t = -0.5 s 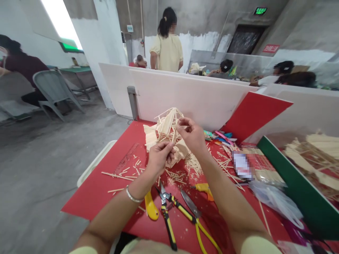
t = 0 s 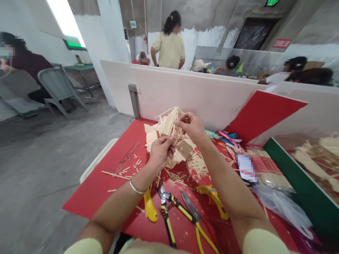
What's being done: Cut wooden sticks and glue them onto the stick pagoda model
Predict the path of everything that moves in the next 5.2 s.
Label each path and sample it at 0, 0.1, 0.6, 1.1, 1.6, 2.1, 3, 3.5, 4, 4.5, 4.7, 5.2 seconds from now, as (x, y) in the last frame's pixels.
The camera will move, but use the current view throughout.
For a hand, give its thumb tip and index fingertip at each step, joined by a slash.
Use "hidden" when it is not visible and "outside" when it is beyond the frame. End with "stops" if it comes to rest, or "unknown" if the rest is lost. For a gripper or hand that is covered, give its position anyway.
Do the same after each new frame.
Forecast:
short wooden stick: (175, 130) (175, 130) (174, 128) (173, 127) (173, 127) (173, 127) (174, 126) (174, 129) (180, 170) (152, 191) (147, 192) (135, 192)
yellow utility knife: (149, 205) (149, 205) (149, 205) (149, 205) (149, 205) (149, 205) (149, 205) (149, 205) (149, 205) (149, 205) (149, 205) (159, 193)
left hand: (175, 137)/(174, 141) (176, 136)/(174, 140) (173, 135)/(174, 137) (170, 132)/(174, 137) (170, 133)/(173, 137) (170, 132)/(174, 135) (174, 131)/(174, 134) (177, 136)/(174, 139) (179, 179)/(179, 178) (152, 195)/(154, 190) (145, 196)/(148, 191) (136, 194)/(140, 191)
right hand: (175, 120)/(182, 119) (174, 120)/(182, 118) (174, 119)/(180, 116) (174, 119)/(179, 116) (174, 119)/(179, 116) (174, 119)/(179, 116) (174, 119)/(180, 116) (176, 121)/(180, 117) (183, 162)/(182, 163) (168, 217)/(168, 204) (153, 219)/(154, 206) (160, 205)/(160, 188)

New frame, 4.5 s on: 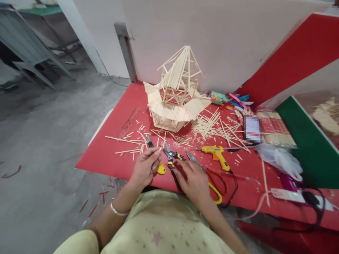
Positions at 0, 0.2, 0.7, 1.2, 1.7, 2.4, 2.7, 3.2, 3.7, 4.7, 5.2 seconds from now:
short wooden stick: (160, 150) (155, 151) (143, 151) (145, 153) (147, 153) (148, 155) (148, 155) (149, 155) (149, 155) (154, 153) (150, 155)
yellow utility knife: (158, 164) (158, 164) (167, 152) (165, 161) (166, 161) (166, 162) (167, 162) (167, 162) (167, 162) (172, 158) (167, 161)
left hand: (161, 153)/(162, 149) (153, 154)/(156, 151) (144, 153)/(148, 151) (149, 152)/(152, 155) (152, 155)/(153, 155) (152, 157)/(155, 157) (153, 158)/(154, 161) (154, 157)/(156, 161) (153, 158)/(151, 167) (153, 155)/(156, 159) (155, 156)/(156, 155)
right hand: (177, 170)/(176, 160) (162, 172)/(163, 162) (169, 162)/(167, 148) (170, 170)/(167, 155) (171, 170)/(169, 155) (172, 170)/(170, 156) (172, 171)/(170, 157) (174, 171)/(170, 158) (173, 171)/(170, 157) (177, 168)/(176, 155) (173, 170)/(171, 156)

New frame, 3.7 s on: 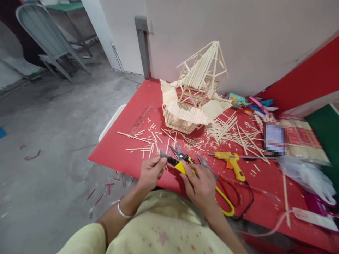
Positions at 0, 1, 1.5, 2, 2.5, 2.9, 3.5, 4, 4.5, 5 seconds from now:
short wooden stick: (160, 156) (166, 154) (162, 156) (161, 156) (161, 156) (161, 155) (160, 155) (160, 156) (161, 154) (200, 127)
yellow utility knife: (179, 166) (184, 161) (179, 164) (179, 165) (178, 166) (178, 165) (177, 165) (177, 165) (186, 157) (188, 162)
left hand: (165, 160)/(162, 168) (165, 157)/(168, 161) (167, 158)/(168, 157) (166, 158)/(166, 162) (166, 158)/(164, 165) (165, 158)/(162, 165) (164, 157)/(161, 165) (163, 158)/(161, 165) (163, 158)/(163, 154) (199, 130)/(193, 128)
right hand: (184, 176)/(183, 161) (189, 173)/(189, 159) (184, 174)/(183, 160) (183, 175)/(182, 160) (183, 176)/(182, 161) (182, 175)/(181, 161) (181, 175)/(181, 161) (181, 175)/(180, 161) (186, 170)/(188, 156) (207, 140)/(202, 131)

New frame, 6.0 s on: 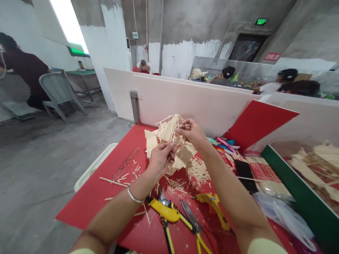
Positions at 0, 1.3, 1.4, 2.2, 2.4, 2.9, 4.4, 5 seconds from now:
short wooden stick: (175, 137) (174, 132) (174, 132) (173, 132) (173, 132) (174, 132) (178, 150) (177, 135)
left hand: (176, 143)/(174, 147) (172, 137)/(173, 141) (172, 137)/(173, 141) (176, 138)/(173, 142) (176, 138)/(173, 142) (176, 139)/(174, 143) (179, 161)/(175, 160) (176, 143)/(173, 146)
right hand: (175, 129)/(183, 125) (175, 126)/(179, 120) (175, 126)/(179, 120) (175, 126)/(180, 120) (175, 126)/(179, 120) (174, 126)/(179, 120) (181, 144)/(183, 135) (178, 127)/(185, 126)

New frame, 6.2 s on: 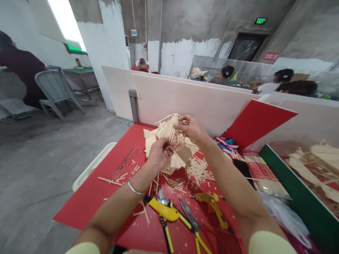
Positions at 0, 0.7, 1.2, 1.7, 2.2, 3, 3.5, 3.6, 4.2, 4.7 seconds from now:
short wooden stick: (172, 133) (172, 133) (175, 148) (177, 156) (173, 145) (167, 146) (171, 143) stops
yellow hot glue gun: (210, 200) (210, 200) (210, 200) (210, 201) (240, 162) (202, 124) (198, 126) (197, 126) (195, 127) (194, 127)
left hand: (170, 137)/(171, 141) (173, 138)/(171, 141) (177, 155)/(172, 154) (177, 167)/(175, 164) (173, 155)/(171, 154) (169, 153)/(166, 152) (170, 146)/(168, 144) stops
right hand: (173, 125)/(180, 121) (173, 125)/(179, 121) (186, 144)/(188, 137) (218, 216)/(217, 207) (236, 171)/(238, 163) (198, 134)/(208, 127) (197, 135)/(205, 130) (197, 135)/(205, 129) (196, 135)/(202, 129) (197, 136)/(202, 131)

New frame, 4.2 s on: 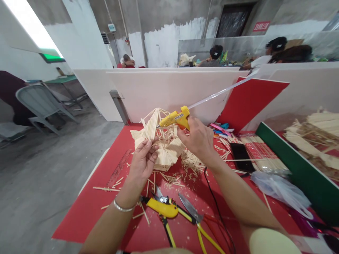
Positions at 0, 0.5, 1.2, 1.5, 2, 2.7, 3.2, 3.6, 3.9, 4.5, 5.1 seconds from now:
short wooden stick: (154, 142) (155, 142) (156, 142) (157, 141) (155, 141) (155, 140) (159, 136) (159, 135) (158, 136) (157, 136) (154, 138)
yellow hot glue gun: (178, 119) (178, 119) (179, 120) (180, 119) (179, 120) (179, 119) (186, 113) (184, 111) (184, 112) (185, 112) (187, 113)
left hand: (152, 142)/(151, 141) (152, 142)/(151, 140) (153, 143)/(151, 140) (153, 142)/(151, 140) (153, 144)/(151, 142) (153, 144)/(151, 143) (159, 143)/(159, 143) (159, 143)/(160, 142) (158, 144)/(159, 143) (158, 145)/(158, 144) (156, 146)/(155, 146)
right hand: (180, 128)/(186, 120) (181, 129)/(186, 122) (182, 129)/(187, 124) (182, 129)/(188, 124) (180, 130)/(187, 121) (180, 130)/(187, 123) (185, 124)/(194, 116) (184, 122)/(193, 114) (184, 123)/(192, 114) (185, 124)/(194, 115) (186, 125)/(195, 116)

